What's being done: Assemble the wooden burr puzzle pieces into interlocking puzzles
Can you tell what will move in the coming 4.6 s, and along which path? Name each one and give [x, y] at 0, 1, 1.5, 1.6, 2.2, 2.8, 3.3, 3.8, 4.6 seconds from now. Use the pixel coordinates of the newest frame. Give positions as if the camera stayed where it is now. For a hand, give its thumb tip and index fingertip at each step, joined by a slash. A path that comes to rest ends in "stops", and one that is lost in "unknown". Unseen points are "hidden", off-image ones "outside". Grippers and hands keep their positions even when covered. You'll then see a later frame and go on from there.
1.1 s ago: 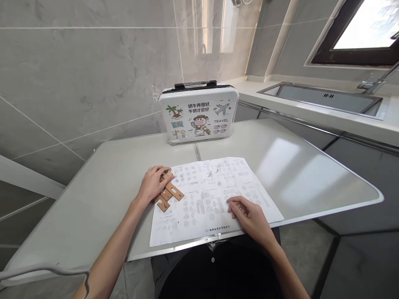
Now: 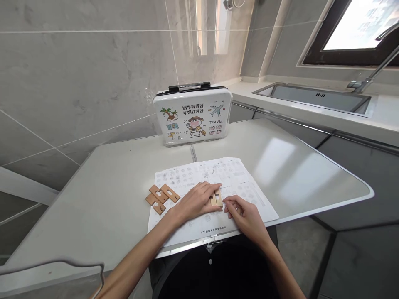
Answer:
light notched wooden block: [213, 201] [203, 192] [199, 196] [198, 204] [200, 216] [200, 189] [198, 185] [194, 180] [198, 186]
light notched wooden block: [218, 199] [221, 194] [210, 198] [208, 203] [208, 216] [203, 195] [204, 194] [212, 200] [208, 183]
light notched wooden block: [215, 200] [211, 197] [205, 193] [202, 200] [201, 211] [207, 188] [204, 185] [201, 183] [197, 181]
left hand: [223, 212]/[223, 187] [211, 208]/[208, 183] [209, 215]/[209, 187] [209, 220]/[210, 196] [208, 233]/[212, 208] [200, 189]/[209, 188] [200, 186]/[208, 186] [197, 181]/[197, 183] [194, 181]/[200, 176]
right hand: [226, 201]/[224, 206] [218, 205]/[219, 187] [213, 207]/[202, 187] [212, 208]/[196, 195] [213, 214]/[192, 214] [206, 195]/[195, 182] [203, 189]/[197, 182] [212, 194]/[217, 191] [205, 183]/[211, 182]

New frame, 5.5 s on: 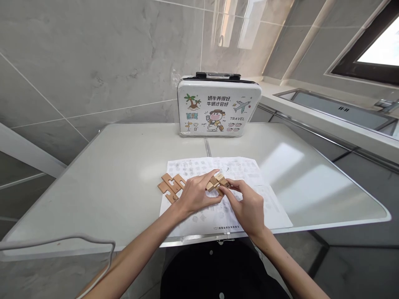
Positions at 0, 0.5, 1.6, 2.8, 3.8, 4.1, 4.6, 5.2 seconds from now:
light notched wooden block: [213, 183] [215, 185] [216, 181] [218, 181] [242, 167] [253, 160] stops
light notched wooden block: [224, 183] [227, 182] [223, 182] [223, 181] [243, 168] [254, 160] stops
light notched wooden block: [218, 177] [220, 178] [220, 178] [219, 177] [241, 167] [252, 160] stops
left hand: [219, 193]/[220, 171] [224, 190]/[223, 171] [217, 180]/[214, 176] [229, 195]/[225, 171] [225, 192]/[223, 171] [223, 198]/[228, 188] [222, 200]/[227, 192] [222, 199]/[227, 193]
right hand: [225, 187]/[226, 184] [226, 185]/[229, 182] [222, 188]/[224, 185] [229, 182]/[225, 180] [249, 166]/[247, 174] [259, 159]/[261, 166] [259, 159]/[261, 166] [263, 158]/[261, 168]

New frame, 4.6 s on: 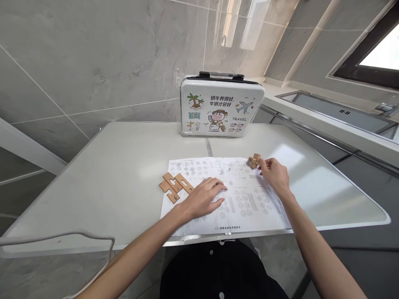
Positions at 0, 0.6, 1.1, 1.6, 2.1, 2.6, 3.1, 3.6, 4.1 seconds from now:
flat wooden piece with closed slot: [184, 183] [184, 183] [184, 183] [193, 181] [199, 180] [199, 179] [225, 182] [243, 186] [234, 185]
flat wooden piece with C-shaped notch: [173, 182] [173, 182] [173, 182] [183, 186] [188, 185] [186, 184] [208, 186] [221, 189] [216, 189]
flat wooden piece with C-shaped notch: [169, 191] [169, 191] [169, 191] [181, 193] hidden hidden hidden [224, 189] [208, 182]
left hand: [224, 200]/[229, 192] [223, 199]/[228, 193] [201, 194]/[200, 177] [192, 193]/[178, 170] [195, 190]/[187, 171] [194, 188]/[187, 170] [215, 195]/[211, 171] [228, 207]/[226, 174] [203, 197]/[212, 171]
right hand: [260, 159]/[262, 166] [264, 159]/[262, 169] [248, 196]/[248, 204] [246, 198]/[245, 205] [247, 197]/[246, 205] [247, 197]/[246, 205] [247, 196]/[245, 205] [243, 196]/[242, 204] [226, 192]/[229, 188]

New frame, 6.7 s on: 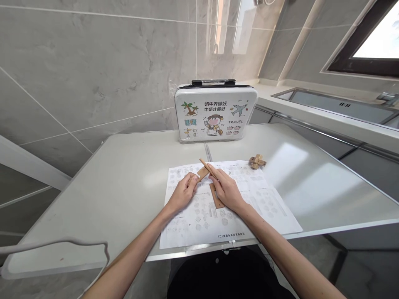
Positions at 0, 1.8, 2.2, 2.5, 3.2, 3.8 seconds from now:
flat wooden piece with closed slot: [208, 168] [200, 172] [200, 172] [201, 171] [201, 171] [197, 169]
left hand: [199, 176]/[197, 185] [203, 176]/[203, 183] [202, 177]/[204, 184] [202, 178]/[205, 182] [202, 177]/[204, 182] [195, 174]/[197, 180]
right hand: [214, 178]/[206, 163] [210, 182]/[200, 167] [210, 180]/[202, 166] [211, 180]/[203, 164] [210, 181]/[201, 167] [214, 199]/[221, 197]

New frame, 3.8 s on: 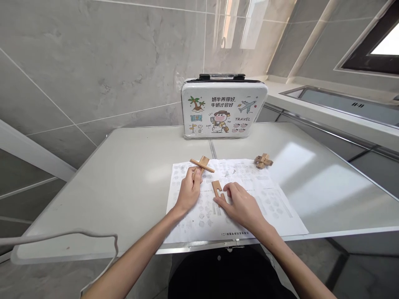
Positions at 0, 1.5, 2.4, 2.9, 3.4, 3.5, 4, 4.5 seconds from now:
flat wooden piece with closed slot: [202, 165] [217, 182] stops
flat wooden piece with C-shaped notch: [218, 192] [215, 177] [217, 181] [215, 187] [216, 186] stops
flat wooden piece with C-shaped notch: [203, 164] [218, 180] stops
left hand: [199, 170]/[202, 176] [214, 186]/[215, 188] [214, 187]/[215, 189] [214, 187]/[215, 184] [214, 188]/[214, 187] [214, 189]/[215, 188] [214, 188]/[216, 179] [213, 189]/[218, 177]
right hand: [218, 196]/[225, 194] [224, 177]/[233, 179] [227, 181]/[234, 185] [223, 184]/[232, 189] [222, 187]/[234, 192] stops

